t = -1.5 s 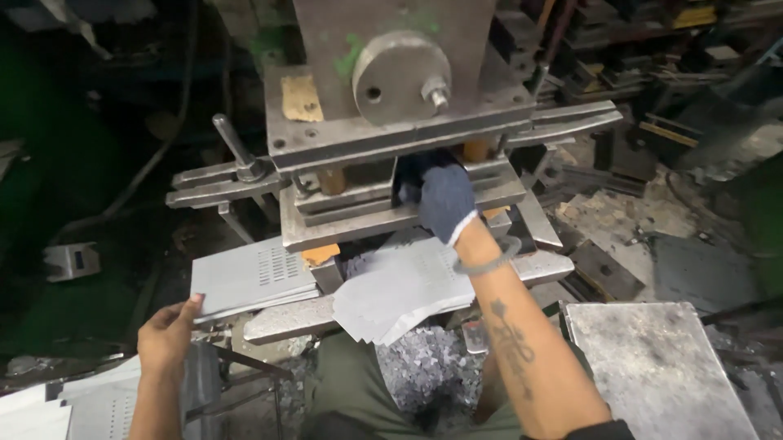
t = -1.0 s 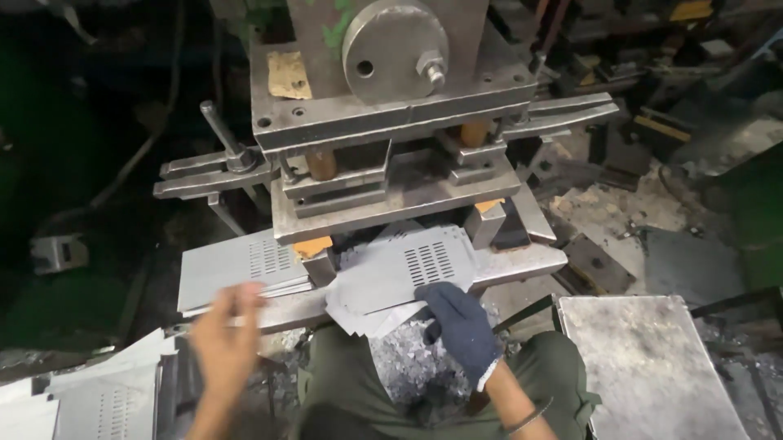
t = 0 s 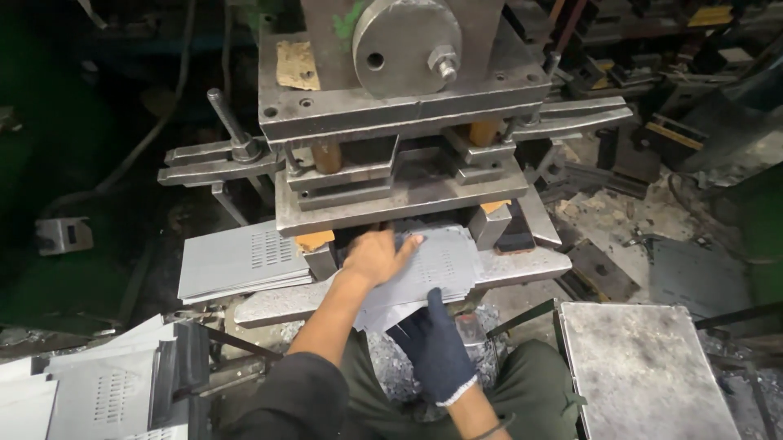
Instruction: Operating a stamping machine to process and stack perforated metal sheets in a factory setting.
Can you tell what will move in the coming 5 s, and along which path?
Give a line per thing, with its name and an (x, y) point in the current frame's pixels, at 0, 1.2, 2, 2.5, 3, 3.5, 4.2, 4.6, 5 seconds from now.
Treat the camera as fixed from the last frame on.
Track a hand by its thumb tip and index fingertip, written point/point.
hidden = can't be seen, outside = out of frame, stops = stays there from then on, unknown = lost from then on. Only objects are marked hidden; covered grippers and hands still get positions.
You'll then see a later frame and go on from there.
stack of notched perforated metal sheets: (416, 274) (447, 337) (444, 250) (423, 233) (441, 230) (434, 226) (431, 230) (437, 226) (433, 231)
left hand: (421, 239)/(390, 238) (400, 313)/(376, 310) (410, 290)/(383, 249) (394, 275)/(365, 236) (401, 262)/(378, 224) (416, 254)/(383, 216) (431, 264)/(395, 215) (429, 268)/(390, 219) (427, 273)/(384, 222)
right hand: (439, 295)/(403, 291) (461, 326)/(445, 322) (450, 296)/(454, 266) (430, 280)/(432, 259) (448, 272)/(438, 260) (447, 262)/(434, 250) (440, 264)/(436, 257) (446, 260)/(450, 232) (448, 274)/(448, 244)

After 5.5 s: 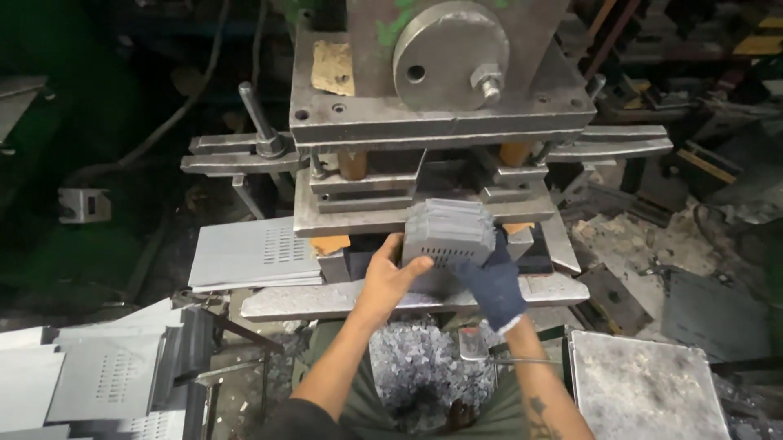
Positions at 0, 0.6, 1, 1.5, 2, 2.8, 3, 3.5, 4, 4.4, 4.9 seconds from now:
stack of notched perforated metal sheets: (449, 238) (445, 246) (443, 244) (443, 243) (376, 228) (598, 367) (620, 396) outside outside outside outside
left hand: (432, 259)/(420, 235) (435, 279)/(398, 231) (435, 281)/(411, 229) (435, 283)/(418, 233) (375, 260)/(368, 254) (609, 332)/(574, 340) (640, 365)/(597, 372) (632, 417)/(619, 383) (638, 436)/(630, 410) (600, 429)/(575, 431) (574, 438)/outside
right hand: (461, 258)/(483, 224) (439, 280)/(440, 254) (455, 280)/(444, 273) (456, 287)/(446, 275) (408, 264)/(438, 234) (645, 366)/(617, 375) (668, 401)/(635, 403) outside outside outside outside

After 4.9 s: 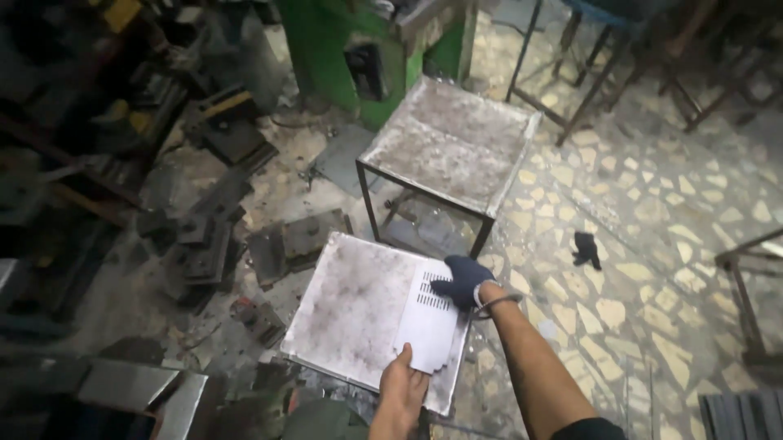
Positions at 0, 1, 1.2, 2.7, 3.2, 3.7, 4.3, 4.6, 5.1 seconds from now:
left hand: (408, 345)/(420, 345) outside outside outside outside outside outside outside outside
right hand: (434, 285)/(449, 258) outside outside outside outside outside outside outside outside

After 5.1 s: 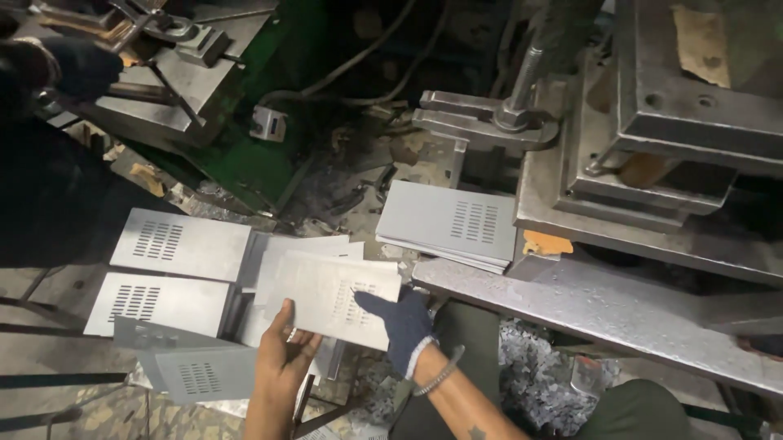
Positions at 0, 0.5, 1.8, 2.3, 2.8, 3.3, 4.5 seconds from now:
bunch of light grey perforated sheets: (333, 298) (377, 308) (454, 199) (455, 201) stops
few grey perforated metal sheets: (196, 364) (196, 364) (196, 364) (196, 364) (196, 364) (214, 363) hidden
left hand: (287, 312)/(298, 311) (317, 305)/(302, 308) (410, 187)/(403, 198) (381, 141)/(362, 160) (393, 163)/(413, 180) (199, 358)/(179, 403) unknown
right hand: (359, 299)/(360, 283) (413, 299)/(413, 280) (445, 278)/(463, 224) (452, 263)/(466, 207) (449, 268)/(466, 209) (449, 276)/(466, 213) (445, 276)/(463, 213)

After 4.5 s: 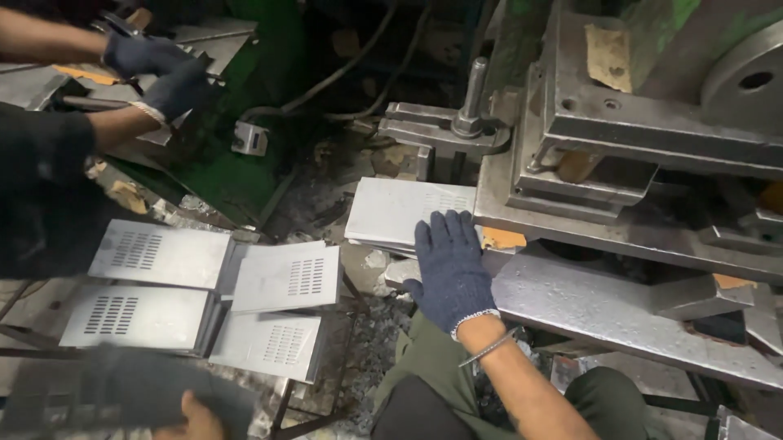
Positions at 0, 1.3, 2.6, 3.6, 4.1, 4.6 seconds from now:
few grey perforated metal sheets: hidden (403, 223) (418, 218) stops
right hand: (408, 281)/(425, 220) (450, 340)/(449, 321) (431, 258)/(430, 241) (401, 291)/(415, 237) stops

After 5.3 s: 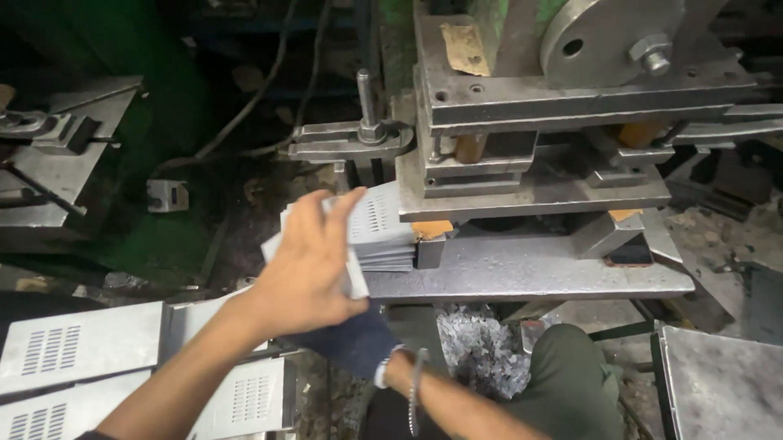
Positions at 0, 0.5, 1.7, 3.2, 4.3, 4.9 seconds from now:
bunch of light grey perforated sheets: (312, 257) (305, 245) (347, 238) (363, 222) stops
rectangular perforated metal sheet: hidden hidden hidden (327, 222) (528, 211) (542, 146)
left hand: (360, 302)/(346, 185) (247, 246)/(208, 234) (296, 236)/(278, 228) (291, 233)/(272, 226) (432, 232)/(446, 232) (360, 233)/(367, 227)
right hand: (308, 327)/(309, 301) (297, 253)/(282, 251) (467, 284)/(454, 259) (480, 235)/(493, 240) (528, 279)/(523, 268) (525, 170)/(530, 174)

